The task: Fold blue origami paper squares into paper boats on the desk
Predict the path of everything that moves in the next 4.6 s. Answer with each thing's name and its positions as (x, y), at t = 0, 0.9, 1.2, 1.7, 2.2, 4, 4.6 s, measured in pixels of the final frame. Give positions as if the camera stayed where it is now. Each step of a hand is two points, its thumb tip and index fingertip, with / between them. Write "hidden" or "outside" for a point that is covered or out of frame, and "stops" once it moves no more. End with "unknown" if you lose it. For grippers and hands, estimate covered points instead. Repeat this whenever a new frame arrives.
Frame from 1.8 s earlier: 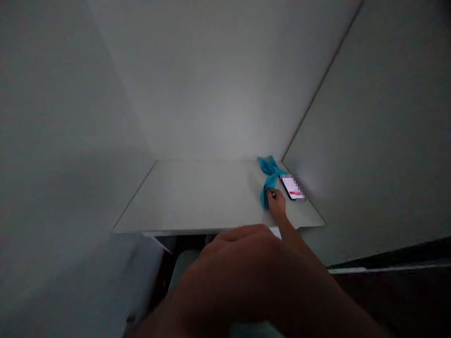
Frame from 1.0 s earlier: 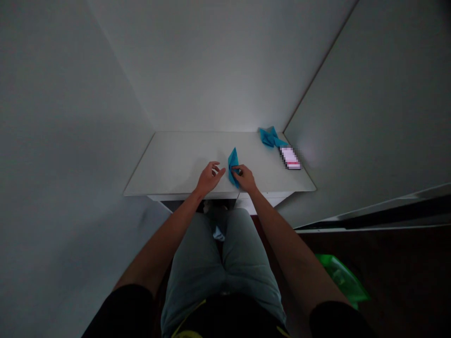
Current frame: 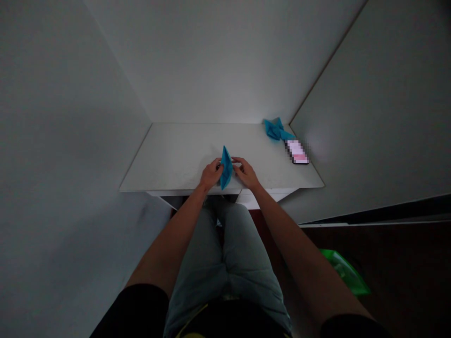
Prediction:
left hand: (223, 165)/(226, 161) (225, 166)/(225, 164) (226, 166)/(225, 161) (222, 159)/(221, 160) (216, 158)/(216, 161) (218, 156)/(218, 163) (228, 165)/(224, 168)
right hand: (232, 166)/(231, 158) (228, 168)/(232, 157) (232, 167)/(231, 158) (230, 172)/(228, 161) (228, 172)/(229, 167) (238, 165)/(237, 159) (231, 165)/(232, 163)

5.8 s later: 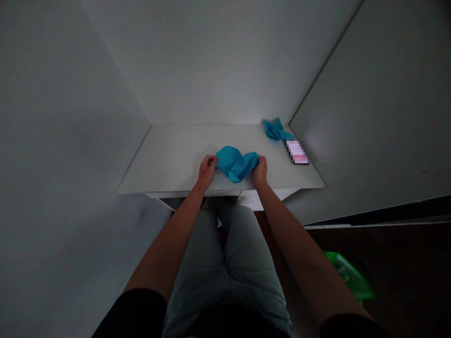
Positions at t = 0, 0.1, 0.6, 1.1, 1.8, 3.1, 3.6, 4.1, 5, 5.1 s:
blue origami paper: (236, 164) (236, 161) (231, 163) (221, 164) (207, 174) (163, 166) (159, 165) stops
blue origami paper: (271, 131) (271, 131) (271, 131) (271, 131) (271, 131) (271, 131) (271, 131) (270, 131) (229, 164) (230, 163)
left hand: (218, 157)/(216, 160) (216, 155)/(214, 159) (205, 154)/(204, 157) (195, 150)/(194, 151) (208, 167)/(203, 162) (180, 164)/(171, 154) (177, 167)/(171, 155) (177, 167)/(170, 155) (217, 161)/(213, 152) (218, 164)/(219, 155)
right hand: (260, 155)/(256, 162) (261, 155)/(258, 161) (263, 155)/(259, 160) (254, 154)/(253, 157) (242, 157)/(240, 156) (229, 166)/(231, 164) (261, 144)/(264, 144) (268, 139)/(271, 143) (242, 166)/(238, 163) (241, 166)/(239, 161)

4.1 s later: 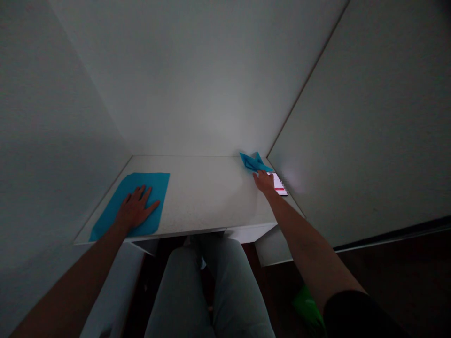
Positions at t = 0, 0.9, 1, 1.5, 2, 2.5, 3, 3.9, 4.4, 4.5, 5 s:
blue origami paper: (252, 164) (214, 198) (216, 198) (219, 198) (221, 200) (218, 199) (225, 203) (221, 201) (216, 197) (216, 196) (220, 199)
left hand: (157, 202)/(150, 188) (202, 195)/(198, 185) (203, 198)/(204, 188) (208, 205)/(211, 195) (207, 205)/(210, 196) (205, 199)/(206, 199) (216, 211)/(216, 213) (209, 215)/(211, 214) (213, 217)/(210, 202) (213, 217)/(210, 201) (217, 210)/(215, 207)
right hand: (251, 171)/(253, 174) (228, 199)/(224, 196) (227, 200)/(224, 194) (227, 202)/(226, 192) (232, 198)/(232, 187) (231, 196)/(230, 196) (233, 194)/(233, 197) (236, 190)/(230, 189) (234, 193)/(230, 192) (231, 195)/(229, 198) (228, 201)/(225, 190)

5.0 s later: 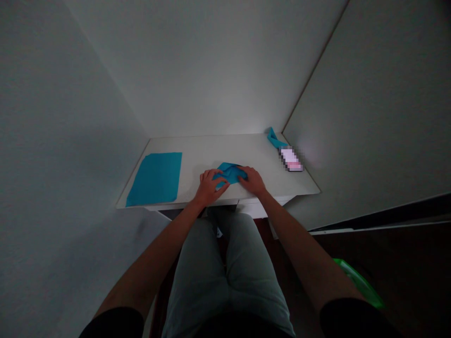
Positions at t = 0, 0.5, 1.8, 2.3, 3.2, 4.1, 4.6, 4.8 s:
blue origami paper: (230, 174) (230, 178) (222, 169) (217, 176) (220, 194) (214, 189) (161, 176) (157, 179)
left hand: (227, 184)/(226, 182) (222, 177)/(225, 167) (197, 166)/(197, 168) (193, 164)/(190, 158) (220, 189)/(223, 181) (200, 171)/(194, 164) (158, 161)/(149, 152) (179, 175)/(169, 167)
right hand: (238, 177)/(236, 167) (239, 178)/(242, 160) (245, 168)/(247, 172) (246, 171)/(247, 173) (232, 182)/(232, 172) (230, 186)/(232, 168) (231, 181)/(233, 166) (231, 181)/(233, 167)

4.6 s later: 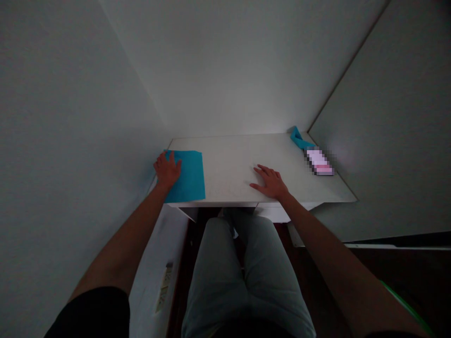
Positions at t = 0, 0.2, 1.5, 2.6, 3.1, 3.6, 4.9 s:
blue origami paper: (300, 140) (300, 140) (286, 138) (259, 189) (260, 187) (261, 184) (260, 179)
left hand: (180, 161)/(172, 152) (199, 175)/(189, 167) (192, 178)/(184, 168) (254, 180)/(248, 176) (251, 181)/(251, 179) (248, 177)/(247, 177) (247, 175)/(247, 174)
right hand: (251, 183)/(253, 168) (251, 183)/(253, 169) (286, 148)/(284, 148) (256, 182)/(261, 177) (263, 173)/(264, 177) (274, 170)/(277, 178) (271, 169)/(268, 173)

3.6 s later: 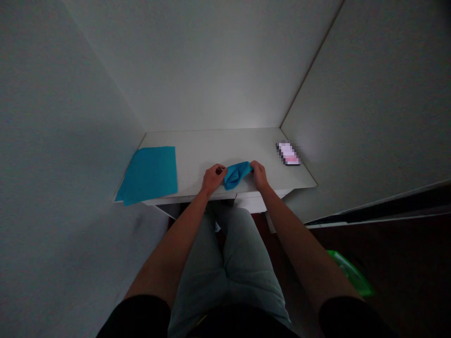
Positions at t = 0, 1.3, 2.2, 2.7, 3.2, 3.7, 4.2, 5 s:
blue origami paper: (237, 175) (236, 170) (233, 167) (232, 168) (228, 167) (223, 161) (217, 167) (214, 173)
left hand: (226, 169)/(226, 170) (225, 167)/(225, 167) (232, 162)/(228, 156) (211, 146)/(212, 148) (216, 154)/(210, 153) (198, 156)/(198, 160) (186, 155)/(184, 153) (213, 175)/(215, 167)
right hand: (250, 162)/(253, 170) (247, 161)/(246, 165) (239, 170)/(237, 169) (242, 164)/(243, 166) (243, 162)/(245, 167) (244, 162)/(246, 166) (242, 164)/(244, 164) (231, 176)/(228, 170)

